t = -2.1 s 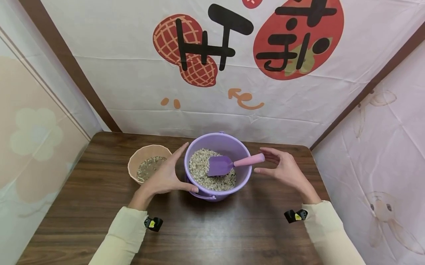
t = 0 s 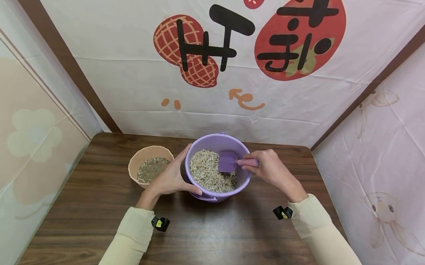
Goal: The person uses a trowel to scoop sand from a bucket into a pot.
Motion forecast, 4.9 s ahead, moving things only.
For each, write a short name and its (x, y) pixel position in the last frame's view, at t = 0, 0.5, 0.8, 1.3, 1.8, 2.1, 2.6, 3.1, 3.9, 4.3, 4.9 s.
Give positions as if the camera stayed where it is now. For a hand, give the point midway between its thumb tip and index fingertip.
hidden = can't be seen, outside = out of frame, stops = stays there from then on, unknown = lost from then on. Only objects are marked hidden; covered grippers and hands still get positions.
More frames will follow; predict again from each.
purple trowel with pink handle: (236, 163) (237, 161) (238, 158) (233, 167) (230, 167) (228, 166) (225, 165) (223, 164) (229, 162) (239, 162) (241, 164)
right hand: (233, 163) (235, 161) (238, 159) (235, 165) (230, 166) (229, 166) (226, 165) (224, 164) (233, 163) (244, 164) (246, 165)

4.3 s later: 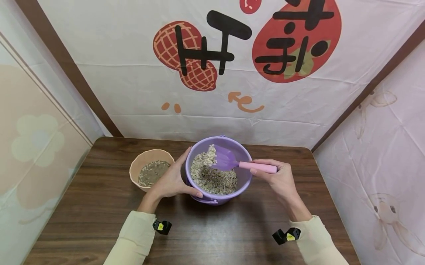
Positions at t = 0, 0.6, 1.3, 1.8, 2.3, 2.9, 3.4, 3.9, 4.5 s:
purple trowel with pink handle: (238, 164) (241, 165) (240, 165) (234, 163) (207, 161) (179, 163) (167, 160) (164, 162) (164, 161)
left hand: (189, 169) (184, 168) (140, 165) (138, 169) (138, 169) unknown
right hand: (243, 165) (246, 167) (245, 166) (239, 165) (212, 163) (181, 161) (166, 158) (161, 158) (160, 158)

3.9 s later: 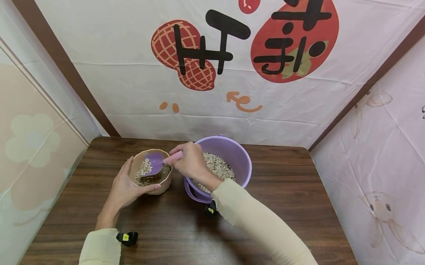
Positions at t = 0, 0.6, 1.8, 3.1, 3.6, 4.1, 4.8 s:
purple trowel with pink handle: (163, 162) (162, 161) (196, 155) (242, 164) (241, 165) stops
left hand: (136, 170) (136, 169) (136, 169) (135, 169) (152, 165) (184, 171) unknown
right hand: (159, 158) (159, 158) (200, 156) (246, 165) (244, 167) stops

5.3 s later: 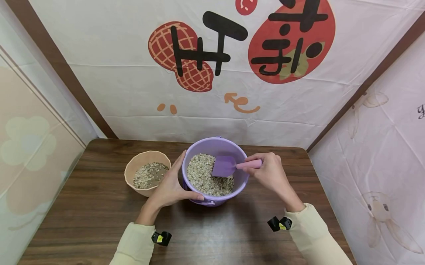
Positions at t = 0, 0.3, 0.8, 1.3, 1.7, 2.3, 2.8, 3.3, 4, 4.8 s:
purple trowel with pink handle: (235, 166) (231, 165) (228, 164) (225, 164) (223, 163) (220, 164) (220, 165) (224, 162) (235, 165) (236, 167)
right hand: (234, 166) (230, 164) (228, 161) (224, 161) (223, 161) (221, 162) (222, 163) (227, 163) (240, 166) (240, 168)

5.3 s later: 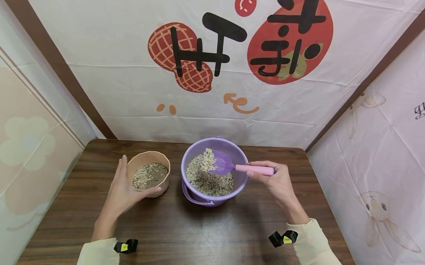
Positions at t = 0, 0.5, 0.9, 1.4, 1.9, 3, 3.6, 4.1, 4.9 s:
purple trowel with pink handle: (235, 167) (233, 167) (217, 163) (190, 162) (174, 164) (160, 170) (168, 165) (186, 160) (228, 163)
right hand: (240, 168) (237, 168) (221, 165) (194, 162) (174, 161) (158, 169) (167, 165) (190, 161) (231, 165)

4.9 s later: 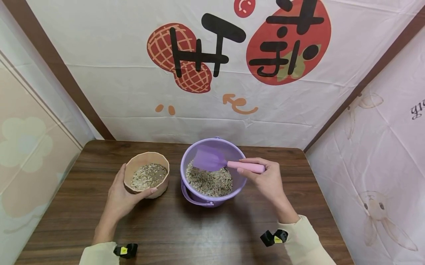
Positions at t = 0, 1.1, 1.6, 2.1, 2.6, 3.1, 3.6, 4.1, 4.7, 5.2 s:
purple trowel with pink handle: (227, 163) (238, 168) (238, 170) (233, 175) (229, 177) (225, 179) (222, 174) (218, 169) (223, 167) (233, 169)
right hand: (230, 165) (242, 169) (241, 171) (230, 175) (226, 176) (224, 176) (221, 172) (219, 169) (226, 169) (236, 171)

